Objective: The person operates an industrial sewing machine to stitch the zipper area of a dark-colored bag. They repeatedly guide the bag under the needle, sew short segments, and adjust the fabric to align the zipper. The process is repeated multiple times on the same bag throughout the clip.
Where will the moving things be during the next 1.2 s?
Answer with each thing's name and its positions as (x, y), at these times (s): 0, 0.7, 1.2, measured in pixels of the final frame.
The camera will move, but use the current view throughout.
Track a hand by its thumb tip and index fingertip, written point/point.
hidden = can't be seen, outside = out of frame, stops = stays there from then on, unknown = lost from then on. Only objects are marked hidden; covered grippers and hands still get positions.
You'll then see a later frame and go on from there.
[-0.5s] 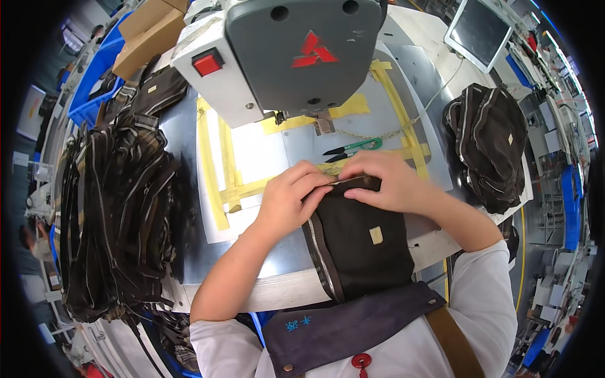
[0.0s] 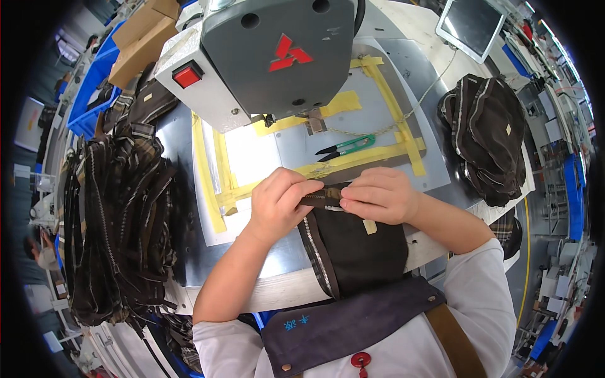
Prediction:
dark zippered bag with a pale sticker: (356, 241) (357, 246) (500, 127)
left hand: (315, 197)/(316, 186) (300, 200)/(304, 192) (315, 186)/(318, 172)
right hand: (350, 206)/(347, 204) (364, 214)/(360, 195) (519, 123)/(522, 118)

